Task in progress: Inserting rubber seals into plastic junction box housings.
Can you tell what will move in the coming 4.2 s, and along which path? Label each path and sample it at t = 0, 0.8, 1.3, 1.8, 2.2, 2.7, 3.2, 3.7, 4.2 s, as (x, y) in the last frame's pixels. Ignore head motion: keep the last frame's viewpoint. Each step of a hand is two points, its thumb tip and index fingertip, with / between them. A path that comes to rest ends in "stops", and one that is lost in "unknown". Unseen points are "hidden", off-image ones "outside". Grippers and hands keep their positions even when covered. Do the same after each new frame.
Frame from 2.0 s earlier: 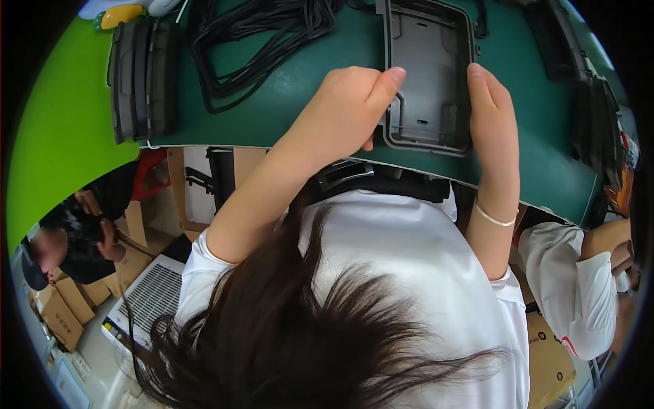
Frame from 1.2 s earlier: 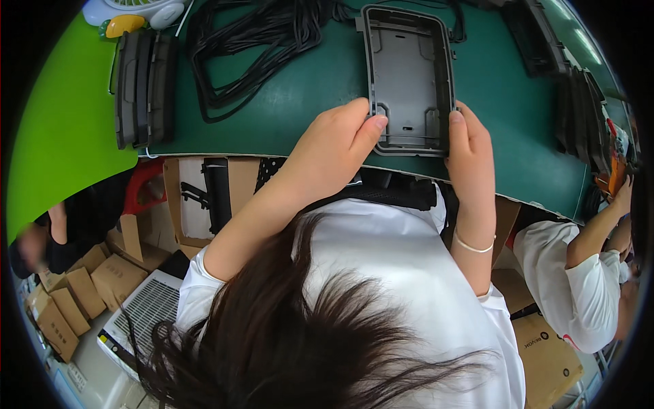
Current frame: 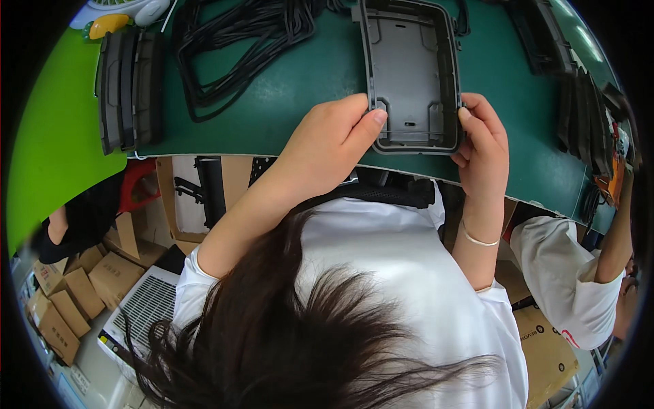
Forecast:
dark gray plastic junction box housing: (411, 77) (391, 74) (521, 131) (536, 126) (546, 122) stops
black rubber seal loop: hidden hidden hidden hidden hidden outside outside (385, 83) (391, 98)
left hand: (382, 116)/(352, 135) (372, 121)/(351, 133) (501, 142)/(523, 81) (349, 118)/(363, 91) (227, 109)/(267, 69) (367, 63)/(375, 27) outside (311, 90)/(295, 76) (308, 124)/(295, 131)
right hand: (463, 107)/(449, 100) (437, 102)/(434, 83) (539, 156)/(553, 129) unknown

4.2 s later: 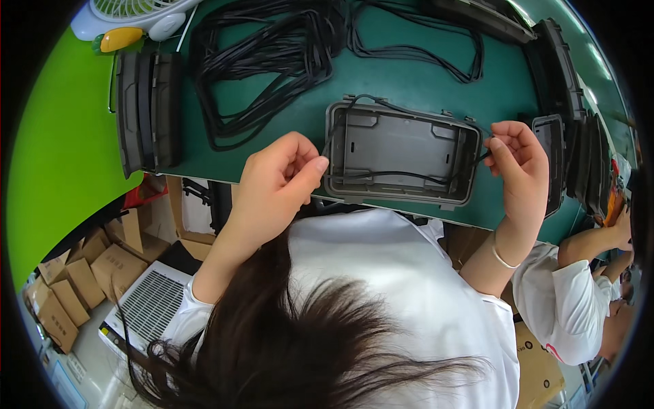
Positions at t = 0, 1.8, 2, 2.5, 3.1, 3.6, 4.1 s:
dark gray plastic junction box housing: (403, 153) (403, 153) (400, 152) (402, 153) (402, 156) (403, 153) (407, 171)
black rubber seal loop: (404, 143) (407, 147) (402, 148) (404, 149) (404, 152) (404, 149) (404, 166)
left hand: (325, 163)/(312, 168) (338, 185)/(325, 210) (335, 183)/(325, 207) (340, 182)/(327, 209) (334, 183)/(322, 212) (333, 138)/(319, 120) (336, 153)/(322, 145)
right hand: (492, 139)/(490, 129) (486, 123)/(479, 124) (482, 113)/(474, 121) (483, 114)/(482, 128) (482, 126)/(478, 130) (465, 162)/(477, 146) (476, 174)/(488, 156)

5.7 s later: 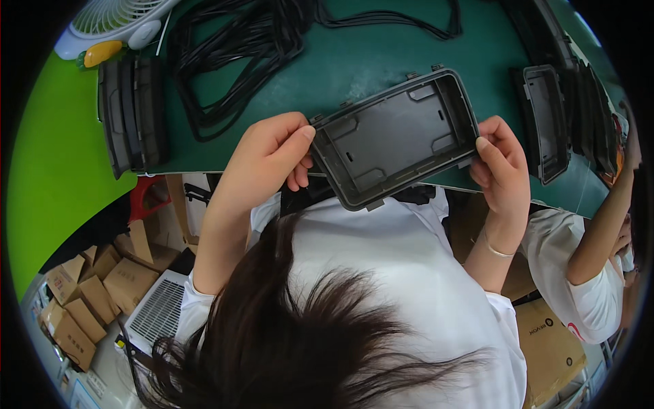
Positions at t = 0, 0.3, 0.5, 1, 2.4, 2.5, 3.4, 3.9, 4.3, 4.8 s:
dark gray plastic junction box housing: (395, 138) (395, 139) (391, 117) (401, 117) (393, 128) (395, 127) (402, 118) (397, 117) (397, 96) (389, 92)
black rubber seal loop: (395, 138) (395, 139) (391, 115) (402, 117) (393, 129) (396, 128) (402, 119) (397, 117) (398, 97) (389, 92)
left hand: (315, 134)/(306, 157) (317, 134)/(315, 156) (321, 126)/(312, 158) (336, 68)/(335, 94) (356, 50)/(336, 81) (358, 48)/(338, 78) (366, 73)/(350, 109) (370, 109)/(352, 148) (374, 119)/(350, 156) (371, 144)/(341, 174)
right hand: (482, 135)/(478, 127) (472, 115)/(460, 102) (470, 133)/(465, 103) (458, 115)/(451, 102) (439, 60)/(427, 61) (433, 59)/(426, 58) (441, 60)/(423, 63) (439, 81)/(426, 95) (441, 96)/(423, 88) (443, 117)/(429, 106)

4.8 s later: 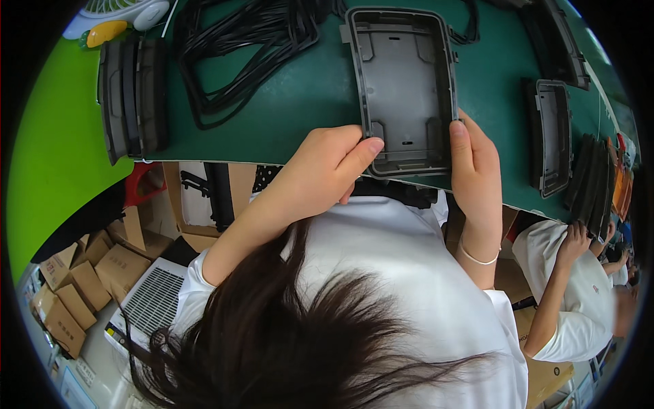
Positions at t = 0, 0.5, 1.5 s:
dark gray plastic junction box housing: (403, 92) (401, 94) (383, 85)
black rubber seal loop: (403, 92) (401, 94) (383, 85)
left hand: (380, 143)/(347, 171) (383, 158)/(358, 166) (354, 146)/(350, 148)
right hand: (454, 122)/(440, 109) (449, 136)/(435, 124) (444, 120)/(436, 97)

